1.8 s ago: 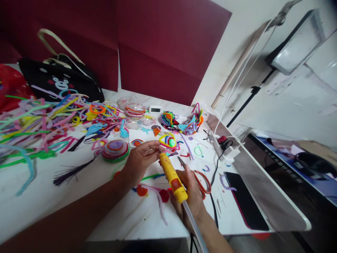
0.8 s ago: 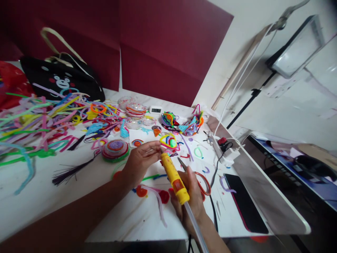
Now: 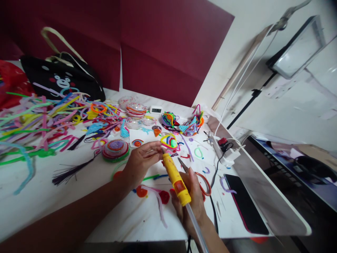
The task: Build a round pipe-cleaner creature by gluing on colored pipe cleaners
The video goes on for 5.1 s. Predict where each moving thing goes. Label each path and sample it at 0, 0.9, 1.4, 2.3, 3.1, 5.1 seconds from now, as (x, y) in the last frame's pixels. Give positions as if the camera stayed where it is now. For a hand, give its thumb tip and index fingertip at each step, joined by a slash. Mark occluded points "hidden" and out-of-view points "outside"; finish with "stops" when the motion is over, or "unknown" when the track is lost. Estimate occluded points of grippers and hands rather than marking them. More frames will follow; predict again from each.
yellow hot glue gun: (176, 181) (177, 182) (181, 180) (190, 177) (178, 179) hidden
round rainbow pipe-cleaner creature: (170, 143) (172, 145) (168, 149) (167, 151) (171, 148) (171, 147)
left hand: (165, 155)/(162, 145) (165, 154)/(162, 142) (164, 155)/(158, 145) (161, 154)/(160, 154) (166, 154)/(164, 153) (165, 156)/(164, 154)

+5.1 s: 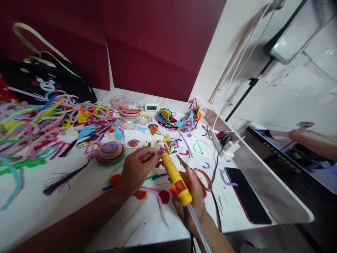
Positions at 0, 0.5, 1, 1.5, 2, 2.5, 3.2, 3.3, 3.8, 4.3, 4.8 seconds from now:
yellow hot glue gun: hidden (177, 180) (178, 180) (180, 179) hidden hidden (204, 176) stops
round rainbow pipe-cleaner creature: (167, 146) (167, 146) (166, 144) (166, 144) (164, 143) (159, 139) (156, 138) (156, 139) (156, 140) (158, 140) (160, 142)
short blue pipe cleaner: (162, 174) (162, 174) (162, 174) (162, 174) (162, 174) (162, 174) (162, 174) (162, 176) (161, 171) (163, 155) (158, 153)
left hand: (161, 156)/(160, 153) (161, 155)/(160, 153) (161, 152)/(159, 151) (159, 151)/(159, 151) (158, 150)/(157, 150) (156, 147)/(153, 146) (153, 145)/(151, 144) (153, 145)/(151, 144) (154, 145)/(151, 144) (154, 146)/(152, 145) (155, 147)/(154, 146)

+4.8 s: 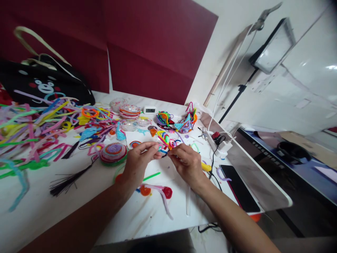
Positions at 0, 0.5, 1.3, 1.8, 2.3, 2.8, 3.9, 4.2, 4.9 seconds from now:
short blue pipe cleaner: (164, 151) (162, 156) (164, 157) (162, 146) (160, 144) (159, 143) hidden hidden (157, 148)
right hand: (172, 153)/(167, 157) (171, 157)/(167, 163) (174, 158)/(169, 163) (172, 154)/(164, 150) (167, 151)/(161, 148) (166, 152)/(160, 146) (160, 153)/(157, 148) (161, 153)/(157, 148) (165, 154)/(161, 152)

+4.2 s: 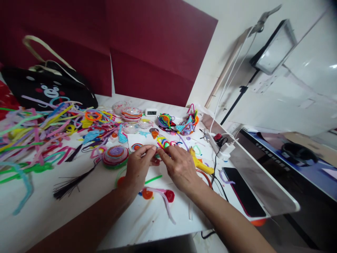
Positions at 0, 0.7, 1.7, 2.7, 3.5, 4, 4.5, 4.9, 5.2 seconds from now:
left hand: (158, 147)/(157, 149) (157, 147)/(155, 151) (157, 148)/(154, 152) (158, 149)/(153, 152) (163, 151)/(159, 154) (163, 152)/(159, 153) (161, 149)/(154, 152) (159, 148)/(151, 152) (160, 149)/(152, 155)
right hand: (163, 156)/(159, 151) (167, 157)/(163, 155) (166, 160)/(162, 156) (165, 161)/(163, 160) (164, 160)/(162, 158) (167, 159)/(162, 156) (166, 156)/(175, 144) (163, 155)/(178, 143) (162, 152)/(179, 141)

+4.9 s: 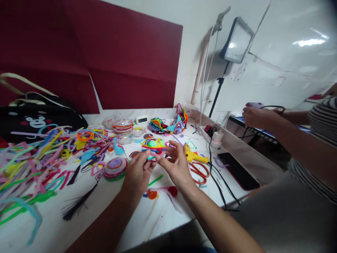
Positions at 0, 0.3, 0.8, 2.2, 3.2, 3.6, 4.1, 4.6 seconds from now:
red-handled scissors: (197, 171) (197, 171) (197, 171) (197, 171) (197, 171) (197, 171) (193, 163) (187, 161)
right hand: (157, 156)/(169, 142) (156, 154)/(170, 140) (158, 152)/(170, 141) (181, 155)/(186, 145) (192, 172)/(189, 167) (205, 165)/(200, 163) (197, 168)/(193, 167) (191, 169)/(191, 159)

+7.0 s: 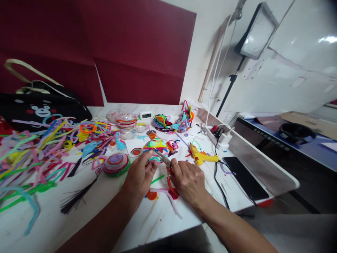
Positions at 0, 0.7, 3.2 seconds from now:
red-handled scissors: (170, 167) (165, 164) (190, 175)
right hand: (174, 168)/(172, 161) (169, 163)/(169, 160) unknown

